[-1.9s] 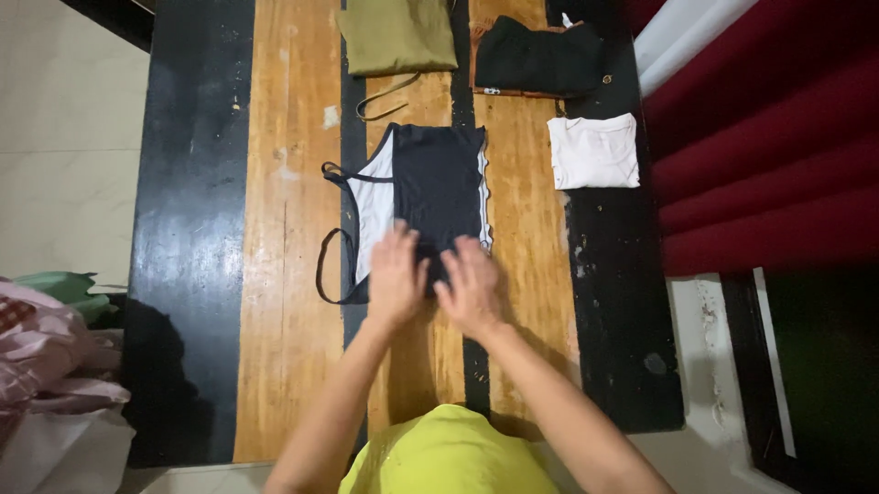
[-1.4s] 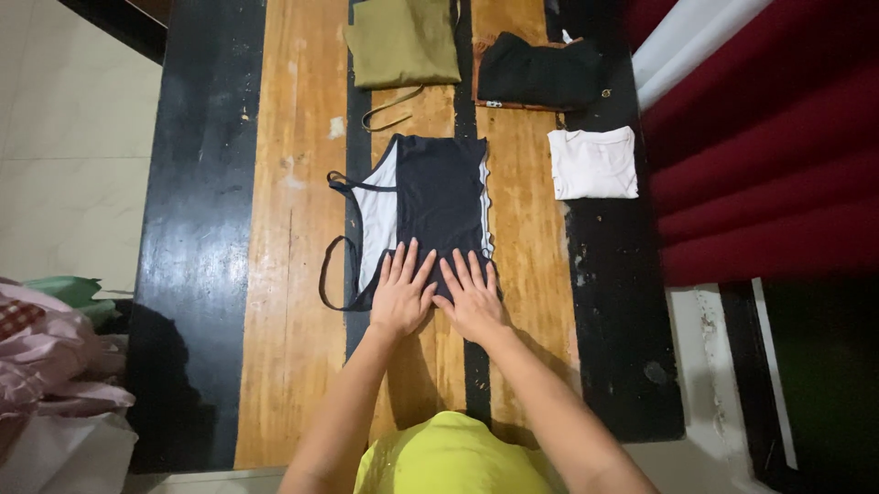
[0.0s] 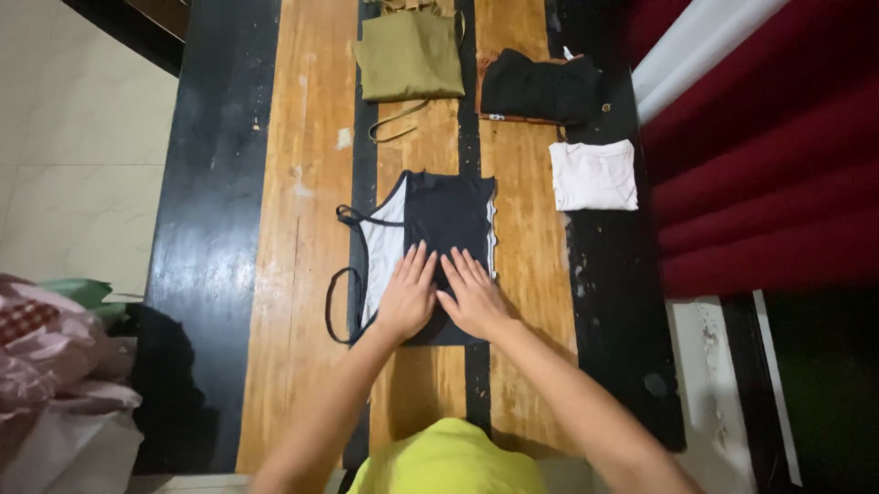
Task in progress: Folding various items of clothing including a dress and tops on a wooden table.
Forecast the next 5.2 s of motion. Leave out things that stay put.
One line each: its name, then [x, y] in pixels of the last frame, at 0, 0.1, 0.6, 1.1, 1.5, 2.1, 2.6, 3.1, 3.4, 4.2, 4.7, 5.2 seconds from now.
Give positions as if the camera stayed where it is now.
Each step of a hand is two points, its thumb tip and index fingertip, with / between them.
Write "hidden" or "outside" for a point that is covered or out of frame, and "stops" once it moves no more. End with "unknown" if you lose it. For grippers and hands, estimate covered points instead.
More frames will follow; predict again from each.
navy camisole with pink love print: [434, 250] [435, 252] [442, 256] [437, 268] [430, 278] [433, 289] [431, 284] [440, 289] [434, 288] [428, 286] [436, 289] [449, 279]
left hand: [432, 292]/[435, 254] [436, 272]/[437, 239] [427, 185]/[419, 170] [416, 195]/[409, 189] [400, 236]/[387, 234] [399, 271]/[394, 250] [430, 272]/[425, 242] [436, 265]/[419, 229] [405, 254]/[388, 224] [348, 227]/[344, 229] [432, 279]/[422, 249] [462, 344]/[469, 332]
right hand: [440, 293]/[445, 258] [438, 275]/[445, 244] [485, 185]/[494, 173] [486, 203]/[489, 197] [479, 241]/[479, 237] [484, 274]/[484, 267] [438, 272]/[455, 239] [452, 259]/[476, 228] [453, 259]/[476, 227] [439, 270]/[455, 235] [438, 271]/[452, 237] [513, 264]/[516, 247]

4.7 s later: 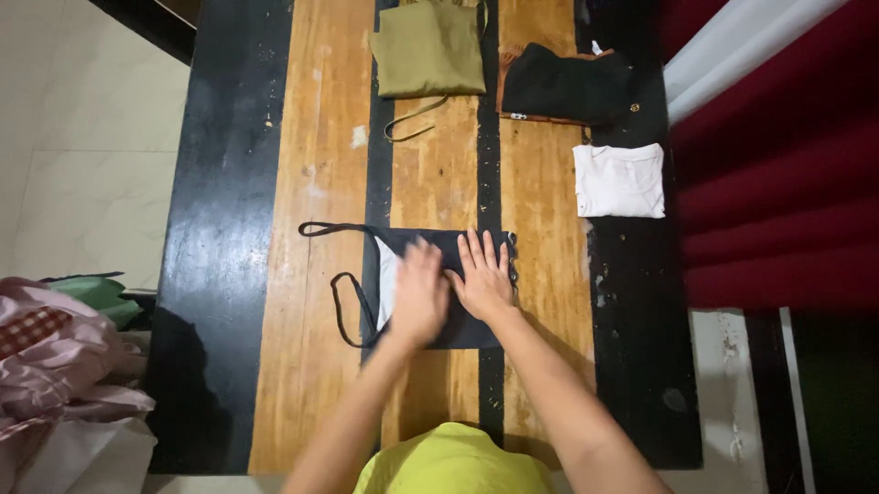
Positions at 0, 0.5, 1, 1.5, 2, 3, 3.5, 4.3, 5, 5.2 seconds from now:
navy camisole with pink love print: [446, 291] [462, 285] [447, 324] [435, 346] [438, 316] [436, 281] [437, 285] [427, 293] [434, 265] [430, 256]
left hand: [442, 281]/[433, 251] [472, 347]/[479, 336] [393, 366]/[401, 343] [397, 397]/[416, 368] [385, 285]/[394, 295] [403, 272]/[386, 247] [435, 292]/[423, 257] [391, 303]/[369, 309] [383, 267]/[406, 283] [393, 261]/[400, 254]
right hand: [449, 271]/[463, 235] [527, 265]/[530, 247] [497, 357]/[502, 343] [493, 391]/[477, 367] [493, 276]/[483, 281] [471, 259]/[488, 236] [435, 292]/[442, 257] [419, 313]/[429, 268] [468, 229]/[438, 222] [464, 224]/[436, 215]

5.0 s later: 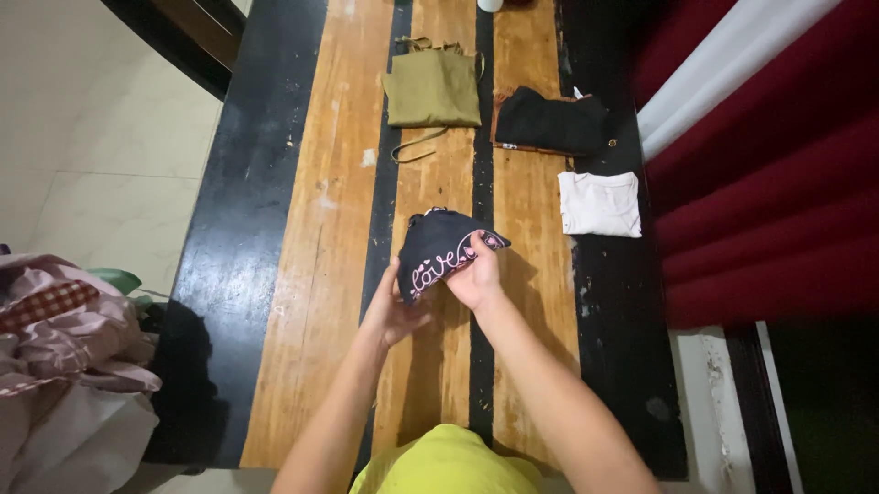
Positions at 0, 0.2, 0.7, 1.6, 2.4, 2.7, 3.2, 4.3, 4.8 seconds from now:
navy camisole with pink love print: [442, 248] [440, 242] [433, 194] [449, 114] [432, 104] [426, 82] stops
orange dress with gingham straps: [49, 302] [49, 302] [49, 302] [49, 302] [49, 302] [49, 302] [49, 302] [49, 302] outside
left hand: [398, 258]/[417, 276] [406, 254]/[413, 250] [396, 188]/[398, 179] [411, 133]/[410, 130] [431, 138]/[418, 118] [409, 123]/[394, 98] [289, 107]/[262, 79] outside outside
right hand: [474, 229]/[448, 222] [471, 222]/[446, 214] [491, 174]/[488, 168] [494, 123]/[503, 107] [432, 142]/[430, 114] [416, 130]/[425, 101] [307, 118]/[314, 82] outside outside

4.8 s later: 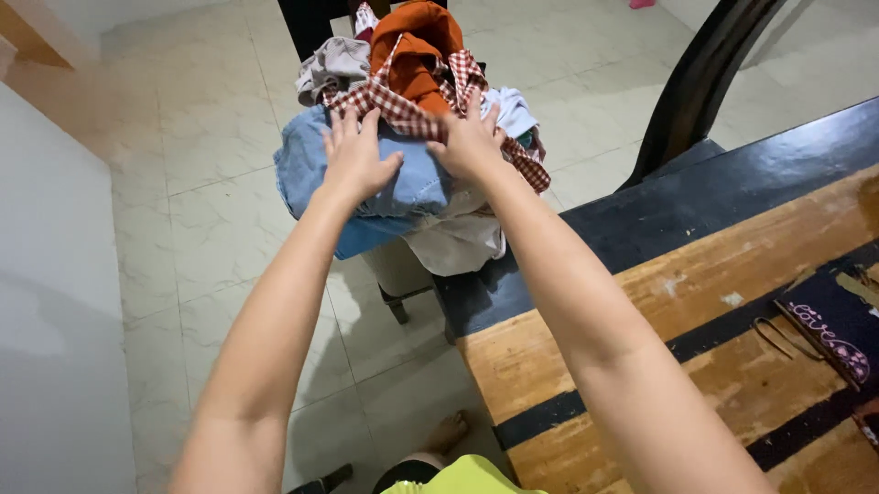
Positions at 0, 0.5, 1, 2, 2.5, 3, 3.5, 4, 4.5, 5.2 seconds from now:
orange dress with gingham straps: [412, 66] [446, 69] [617, 200] [858, 450] outside [753, 487] [761, 481] [792, 491] [758, 471] [846, 449]
left hand: [400, 157]/[371, 107] [431, 115]/[405, 36] [658, 177]/[676, 133] outside [845, 401]/[850, 416] [747, 398]/[740, 388] [729, 430]/[720, 419] [756, 466]/[837, 446] [717, 427]/[726, 421] [874, 338]/[869, 368]
right hand: [429, 144]/[438, 104] [566, 108]/[555, 111] [661, 211]/[695, 137] outside outside outside outside outside outside outside

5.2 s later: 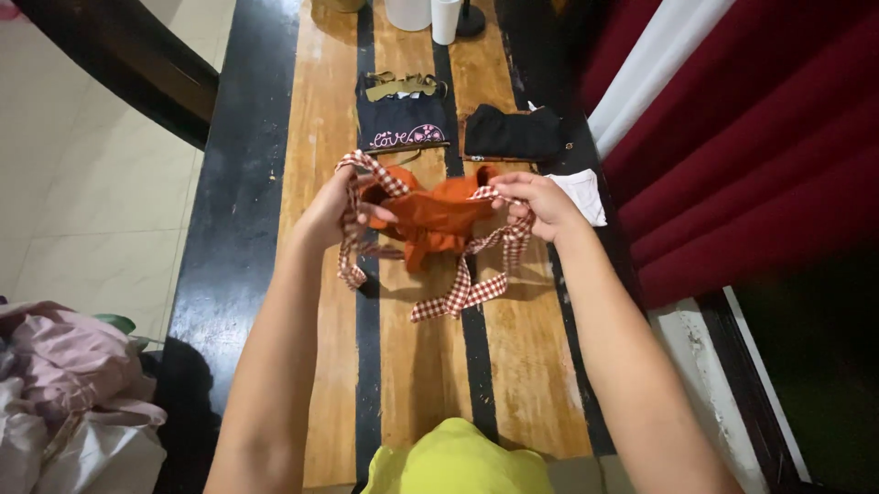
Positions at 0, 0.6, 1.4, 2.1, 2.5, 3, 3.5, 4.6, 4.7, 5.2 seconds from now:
orange dress with gingham straps: [431, 217] [380, 172] [424, 253] [379, 263] stops
left hand: [347, 163]/[375, 174] [298, 185]/[316, 177] [384, 303]/[403, 268] [399, 294]/[388, 288] [419, 301]/[406, 269] [424, 306]/[403, 270] stops
right hand: [504, 186]/[496, 182] [466, 173]/[463, 140] [537, 255]/[549, 252] [500, 245]/[517, 246] [481, 300]/[482, 288] [611, 248]/[620, 229] [458, 306]/[450, 302] [551, 289]/[556, 287] [542, 285]/[547, 281] [518, 288]/[528, 262]

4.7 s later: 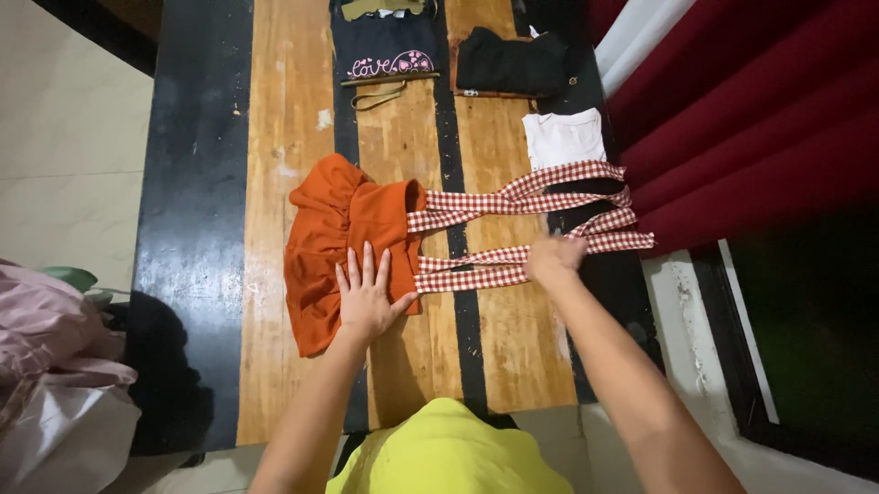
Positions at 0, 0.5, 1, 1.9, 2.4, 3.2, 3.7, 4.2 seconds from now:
orange dress with gingham straps: [354, 244] [354, 242] [366, 249] [368, 232] [367, 245] [380, 252] [372, 253] [374, 260]
left hand: [415, 294]/[385, 250] [414, 295]/[384, 248] [343, 322]/[365, 280] [379, 265]/[378, 234] [387, 282]/[374, 249] [359, 219]/[366, 206] [353, 233]/[343, 222] [350, 245]/[348, 218]
right hand: [538, 261]/[544, 255] [512, 264]/[524, 235] [416, 321]/[403, 272] [419, 267]/[427, 257] [398, 308]/[398, 263] [414, 214]/[424, 211] [425, 234]/[423, 225] [418, 222]/[394, 211]

